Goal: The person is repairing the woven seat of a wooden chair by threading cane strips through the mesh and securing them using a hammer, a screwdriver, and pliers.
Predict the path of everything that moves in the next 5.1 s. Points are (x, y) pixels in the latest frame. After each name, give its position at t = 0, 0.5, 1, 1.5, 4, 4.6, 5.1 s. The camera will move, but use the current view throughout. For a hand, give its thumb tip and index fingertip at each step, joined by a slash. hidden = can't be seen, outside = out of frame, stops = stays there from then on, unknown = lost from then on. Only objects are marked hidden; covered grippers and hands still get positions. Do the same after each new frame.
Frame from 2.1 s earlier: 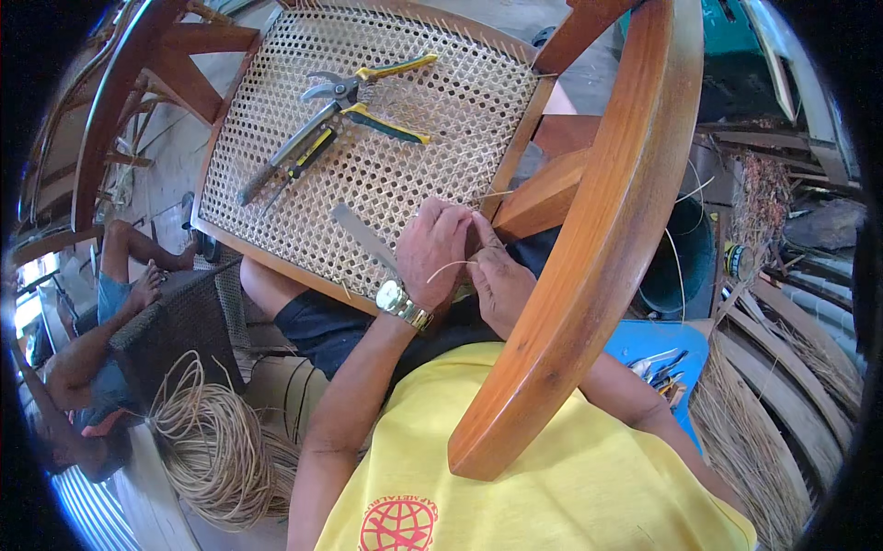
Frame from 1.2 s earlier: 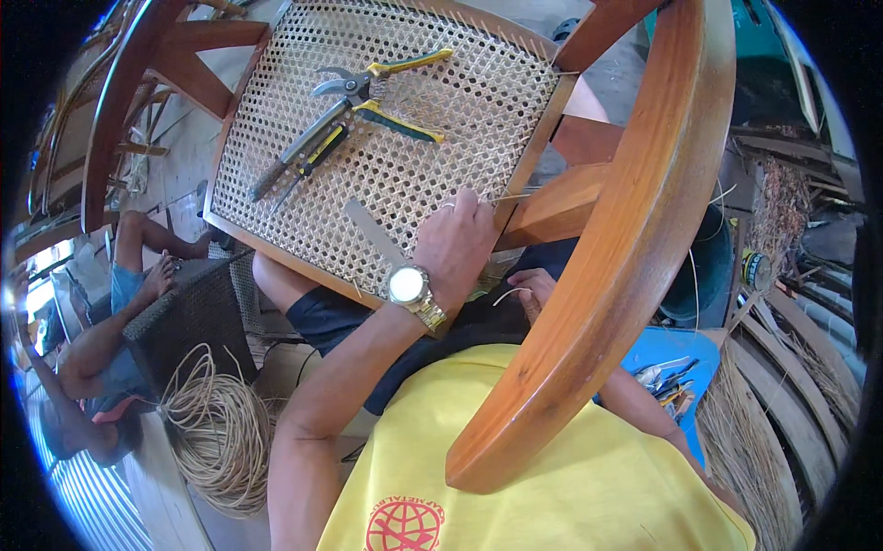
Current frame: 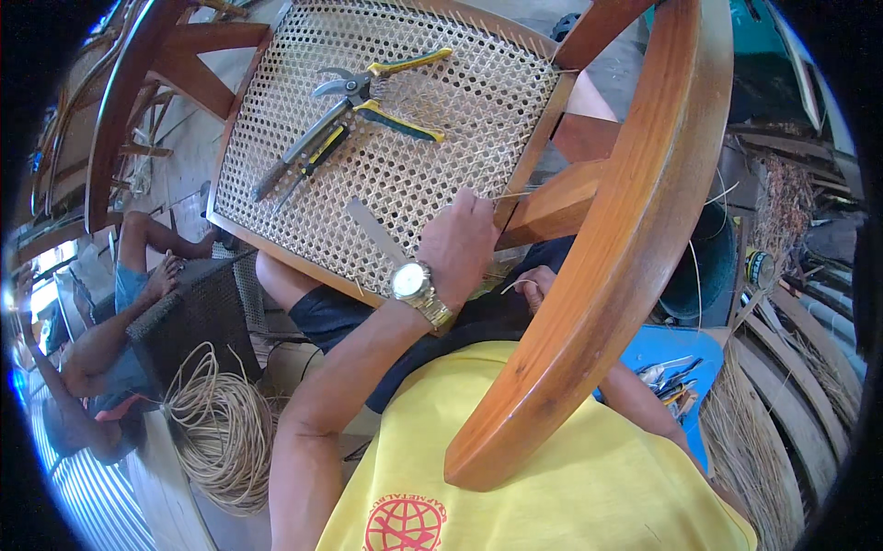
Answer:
thin cane strip: (517, 284) (514, 285) (518, 284) hidden hidden (693, 258) (791, 254)
left hand: (488, 224)/(480, 221) (489, 223)/(483, 220) (484, 218)/(475, 214) (481, 223)/(480, 215) (488, 223)/(485, 215) (472, 207)/(462, 193) (343, 146)/(312, 121)
right hand: (520, 325)/(520, 292) (525, 295)/(525, 297) (526, 307)/(526, 292) unknown

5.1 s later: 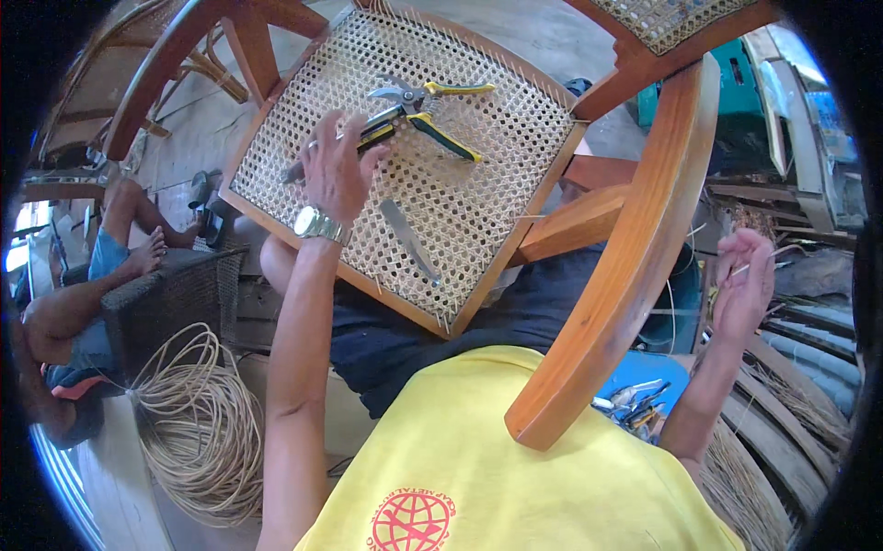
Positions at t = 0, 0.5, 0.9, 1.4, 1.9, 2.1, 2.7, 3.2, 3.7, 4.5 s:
wooden armchair with woven cane seat: (410, 172) (412, 170) (415, 159) (430, 144) (428, 144) (435, 138) (445, 144) (444, 155) (442, 161) (430, 180)
thin cane strip: (752, 262) (687, 295) (670, 299) (666, 263) (657, 271) (690, 165) (698, 166) (621, 274) (630, 278) (430, 332)
left hand: (379, 151)/(357, 120) (368, 147)/(352, 140) (217, 170)/(208, 176) (268, 149)/(261, 173) (277, 153)/(275, 186) (289, 167)/(288, 198) (313, 213)/(311, 234) (308, 204)/(304, 228) (331, 255)/(323, 250) (352, 353)/(353, 351)
right hand: (766, 249)/(739, 232) (683, 265)/(665, 242) (654, 274)/(613, 241) (648, 226)/(627, 202) (648, 174)/(621, 175) (673, 145)/(647, 148) (689, 153)/(659, 155) (694, 285)/(682, 243) (707, 283)/(697, 260) (551, 302)/(486, 307)

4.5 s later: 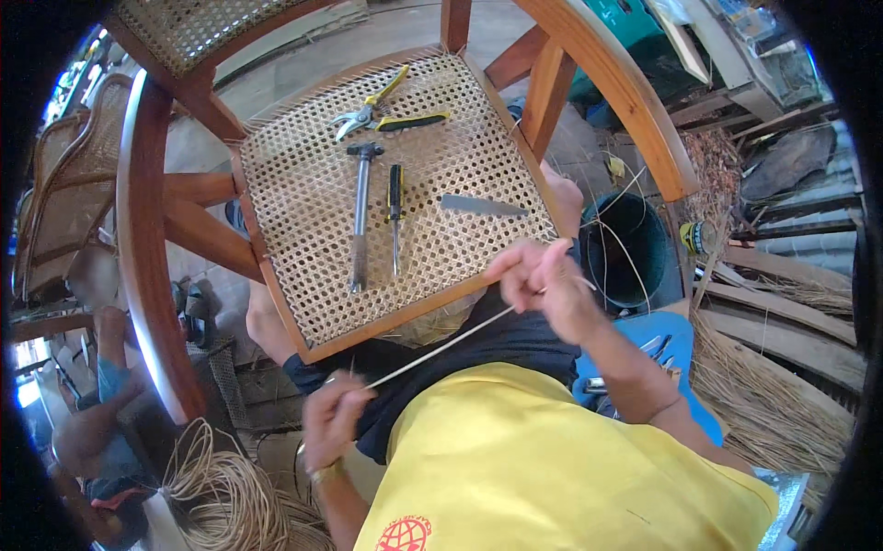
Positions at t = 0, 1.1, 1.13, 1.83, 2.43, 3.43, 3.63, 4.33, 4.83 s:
thin cane strip: (448, 344) (619, 240) stops
black and yellow screwdriver: (395, 207) (392, 170) (387, 167) (271, 226) (473, 104) (477, 115) (476, 116) (461, 110) (474, 105)
metal hammer: (362, 214) (362, 214) (362, 214) (376, 185) (576, 259) (568, 235) (569, 236) (548, 236) (505, 216)
left hand: (370, 394)/(371, 391) (342, 259)/(330, 246) (344, 252)/(334, 240) (266, 238)/(276, 221) (470, 125)/(459, 117) (492, 140)/(478, 130) (496, 143)/(483, 133) (477, 129)/(461, 123) (487, 136)/(474, 128)
right hand: (560, 243)/(493, 283) (385, 203)/(400, 169) (382, 203)/(396, 172) (389, 204)/(394, 170) (579, 278)/(578, 265) (572, 250)/(570, 240) (574, 251)/(571, 241) (553, 243)/(556, 226) (516, 221)/(513, 194)

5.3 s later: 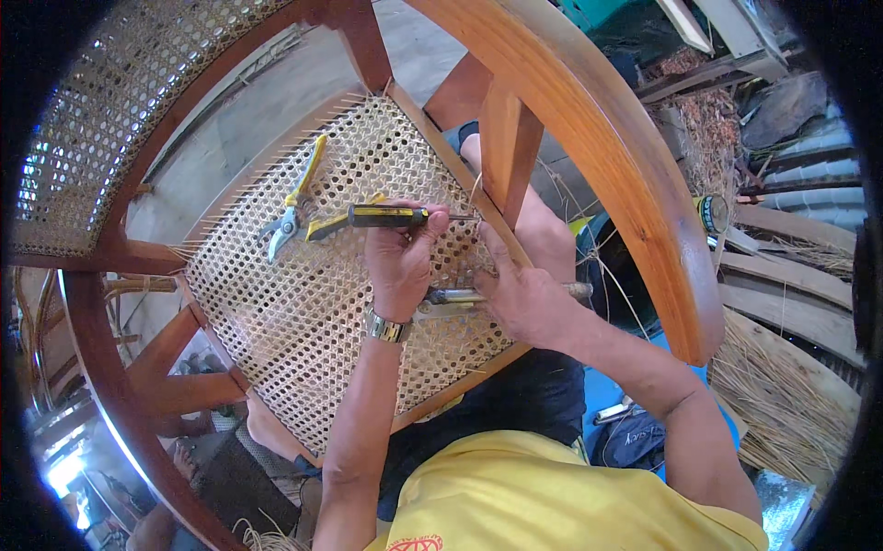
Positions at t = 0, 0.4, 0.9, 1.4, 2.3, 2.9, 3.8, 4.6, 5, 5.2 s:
black and yellow screwdriver: (400, 216) (406, 218) (407, 215) (410, 218) (411, 219) (422, 221) (497, 179) (507, 189) (503, 191) (501, 192)
metal hammer: (472, 296) (468, 296) (465, 294) (462, 293) (463, 291) (458, 290) (528, 446) outside outside (554, 494)
left hand: (440, 219)/(420, 205) (445, 221)/(425, 206) (448, 220)/(427, 202) (449, 221)/(432, 205) (450, 223)/(433, 206) (456, 225)/(442, 208) (495, 205)/(490, 190) (489, 208)/(506, 183) (491, 208)/(503, 184) (493, 211)/(503, 191)
right hand: (493, 295)/(488, 272) (488, 294)/(482, 272) (494, 293)/(488, 270) (494, 292)/(480, 260) (496, 294)/(486, 261) (493, 290)/(483, 255) (534, 376)/(540, 359) (574, 331)/(588, 279) (572, 366)/(580, 316) (577, 314)/(578, 278)

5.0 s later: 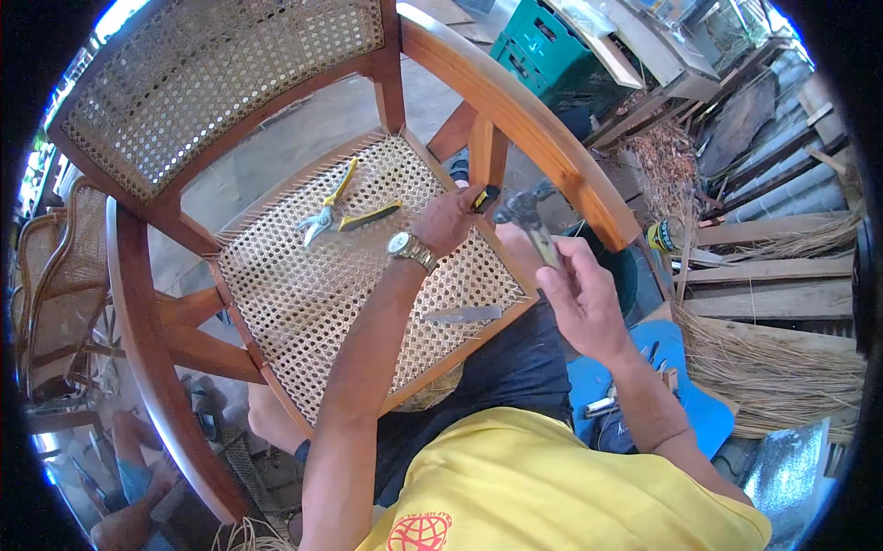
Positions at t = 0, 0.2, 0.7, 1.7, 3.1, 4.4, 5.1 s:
wooden armchair with woven cane seat: (362, 270) (362, 270) (362, 270) (362, 270) (341, 262) (339, 273) (347, 274)
black and yellow screwdriver: (484, 200) (483, 200) (480, 201) (371, 172) (197, 323) (207, 213) (255, 246)
metal hammer: (544, 245) (532, 231) (539, 209) (403, 337) (391, 344) stops
left hand: (476, 213)/(484, 195) (478, 214)/(484, 198) (474, 215)/(482, 201) (396, 185)/(367, 163) (213, 327)/(194, 314) (227, 227)/(209, 222) (263, 270)/(252, 254)
right hand: (543, 269)/(542, 240) (542, 249)/(539, 231) (539, 240)/(544, 203) (423, 354)/(408, 333) (381, 31)/(402, 5) (411, 52)/(419, 24) (369, 118)/(368, 97)

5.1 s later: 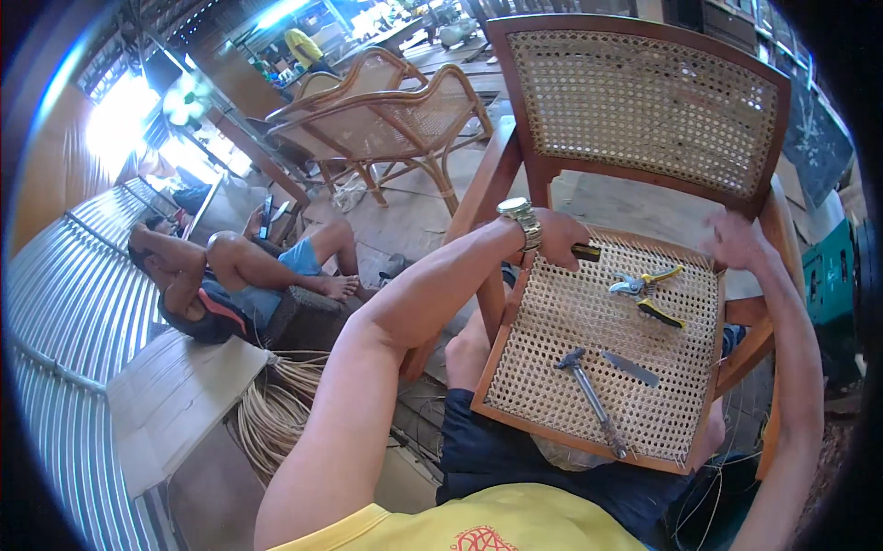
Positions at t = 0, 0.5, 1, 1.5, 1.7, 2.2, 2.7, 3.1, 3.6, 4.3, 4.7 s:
right hand: (711, 245)/(719, 228) (713, 259)/(715, 243) (720, 260)/(724, 254) stops

